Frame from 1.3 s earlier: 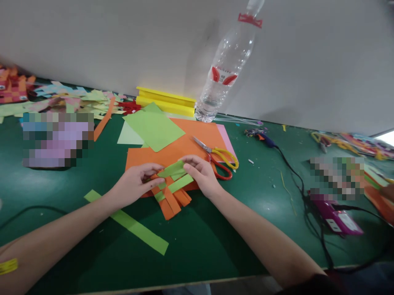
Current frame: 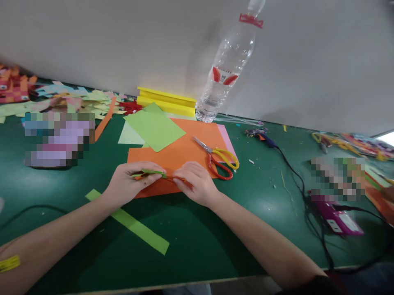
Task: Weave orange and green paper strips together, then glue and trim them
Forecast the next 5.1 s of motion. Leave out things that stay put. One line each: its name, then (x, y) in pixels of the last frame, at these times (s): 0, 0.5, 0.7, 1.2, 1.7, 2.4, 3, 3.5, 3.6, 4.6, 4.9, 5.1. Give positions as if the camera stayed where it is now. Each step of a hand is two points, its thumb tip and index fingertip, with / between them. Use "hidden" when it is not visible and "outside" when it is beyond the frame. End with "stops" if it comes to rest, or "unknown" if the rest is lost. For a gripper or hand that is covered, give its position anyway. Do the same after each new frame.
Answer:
woven orange and green paper strips: (162, 176) (161, 175) (161, 174) (165, 162) (168, 163) (168, 166) (168, 168) (170, 171) (170, 171) (170, 180) stops
left hand: (159, 176)/(162, 176) (159, 172)/(159, 171) (158, 171)/(158, 169) (153, 163)/(152, 162) (158, 169)/(158, 163) (158, 170)/(158, 162) (159, 171)/(158, 165) (160, 172)/(160, 165) (160, 172)/(159, 166) (161, 171)/(152, 183) stops
right hand: (175, 180)/(172, 179) (173, 185)/(170, 179) (176, 178)/(172, 177) (184, 166)/(182, 164) (183, 166)/(179, 162) (180, 172)/(180, 164) (179, 173)/(180, 170) (177, 177)/(179, 163) (176, 180)/(176, 167) (186, 176)/(177, 174) (187, 175)/(175, 174) (186, 174)/(178, 166)

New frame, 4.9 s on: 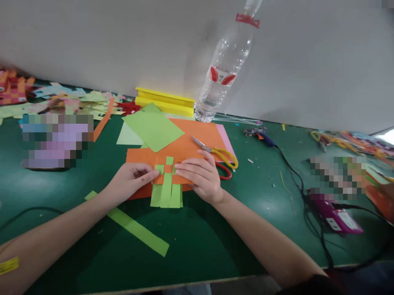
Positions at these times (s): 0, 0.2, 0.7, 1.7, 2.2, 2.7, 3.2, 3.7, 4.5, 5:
woven orange and green paper strips: (168, 179) (168, 178) (168, 178) (168, 176) (166, 194) (167, 194) (168, 194) (166, 178) (165, 175) (163, 177)
left hand: (159, 173)/(151, 184) (159, 173)/(150, 184) (156, 167)/(150, 182) (160, 174)/(155, 181) (166, 183)/(166, 178) (164, 184)/(169, 174) (163, 182)/(165, 180) (158, 172)/(155, 158) (160, 179)/(161, 166) (160, 176)/(159, 177)
right hand: (186, 175)/(173, 174) (185, 174)/(176, 166) (182, 175)/(174, 176) (180, 176)/(173, 177) (174, 176)/(175, 179) (174, 175)/(177, 180) (174, 175)/(175, 180) (181, 176)/(171, 174) (173, 180)/(173, 180) (171, 182)/(171, 182)

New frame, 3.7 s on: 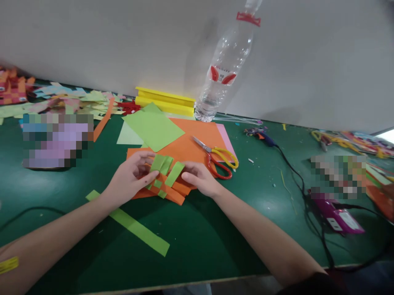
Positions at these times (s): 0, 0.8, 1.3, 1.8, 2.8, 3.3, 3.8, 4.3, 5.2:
woven orange and green paper strips: (166, 178) (165, 174) (163, 176) (160, 177) (159, 177) (158, 175) (158, 173) (161, 169) (167, 170)
left hand: (158, 172)/(155, 158) (160, 178)/(161, 166) (160, 176)/(160, 177) (156, 171)/(153, 175) (159, 174)/(158, 178) (156, 170)/(156, 175) (154, 168)/(153, 172) (151, 166)/(150, 165) (157, 172)/(158, 173)
right hand: (181, 175)/(171, 174) (173, 180)/(173, 180) (172, 182)/(172, 182) (170, 187)/(170, 178) (172, 182)/(170, 179) (173, 179)/(171, 177) (176, 174)/(174, 170) (176, 172)/(179, 174) (181, 169)/(184, 166)

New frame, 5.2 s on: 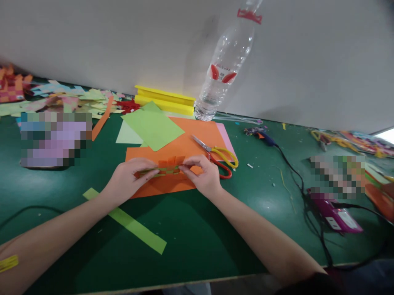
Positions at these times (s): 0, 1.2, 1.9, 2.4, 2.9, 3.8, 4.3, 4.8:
woven orange and green paper strips: (167, 169) (167, 169) (167, 174) (164, 187) (162, 194) (162, 194) (164, 173) (166, 171)
left hand: (157, 172)/(158, 173) (155, 168)/(157, 171) (159, 174)/(158, 170) (159, 172)/(155, 177) (162, 178)/(156, 181) (163, 176)/(150, 184) (157, 170)/(155, 168) (157, 171)/(156, 171)
right hand: (181, 168)/(184, 165) (180, 170)/(177, 170) (179, 170)/(183, 161) (173, 174)/(178, 177) (170, 183)/(174, 182) (170, 183)/(174, 180) (181, 167)/(181, 168) (179, 168)/(179, 167)

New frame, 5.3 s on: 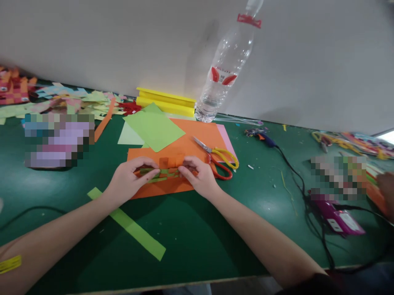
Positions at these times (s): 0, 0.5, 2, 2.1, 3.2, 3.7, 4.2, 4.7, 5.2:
woven orange and green paper strips: (167, 171) (168, 170) (168, 167) (167, 167) (166, 162) (165, 163) (167, 164) (165, 171) (163, 173)
left hand: (158, 171)/(156, 171) (158, 170)/(155, 169) (158, 171)/(154, 166) (159, 170)/(154, 163) (158, 171)/(157, 169) (158, 171)/(156, 174) (157, 169)/(155, 169) (163, 176)/(163, 172) (161, 174)/(159, 175)
right hand: (179, 168)/(179, 164) (178, 170)/(184, 168) (180, 170)/(178, 166) (180, 169)/(180, 164) (176, 173)/(182, 173) (175, 174)/(178, 170) (181, 165)/(185, 157) (175, 173)/(176, 172) (173, 179)/(174, 169)

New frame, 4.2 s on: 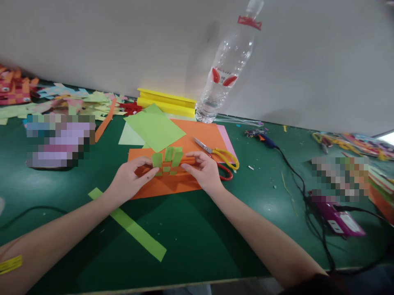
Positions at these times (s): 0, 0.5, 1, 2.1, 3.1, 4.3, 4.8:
woven orange and green paper strips: (168, 165) (165, 171) (164, 173) (162, 174) (160, 171) stops
left hand: (158, 169)/(156, 169) (164, 177)/(163, 173) (162, 174)/(160, 175) (160, 175)/(164, 171) (160, 169)/(158, 171) (158, 169)/(154, 178) (157, 168)/(158, 172)
right hand: (181, 166)/(185, 157) (176, 174)/(177, 172) (173, 179)/(175, 170) (175, 177)/(169, 176) (173, 179)/(172, 172) (175, 175)/(172, 173) (175, 175)/(170, 175)

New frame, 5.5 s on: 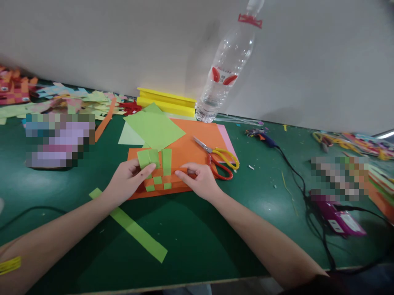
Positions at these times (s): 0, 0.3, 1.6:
left hand: (157, 166)/(159, 166) (160, 172)/(156, 174) (158, 168)/(153, 176)
right hand: (176, 172)/(177, 175) (175, 175)/(175, 177) (172, 179)/(191, 182)

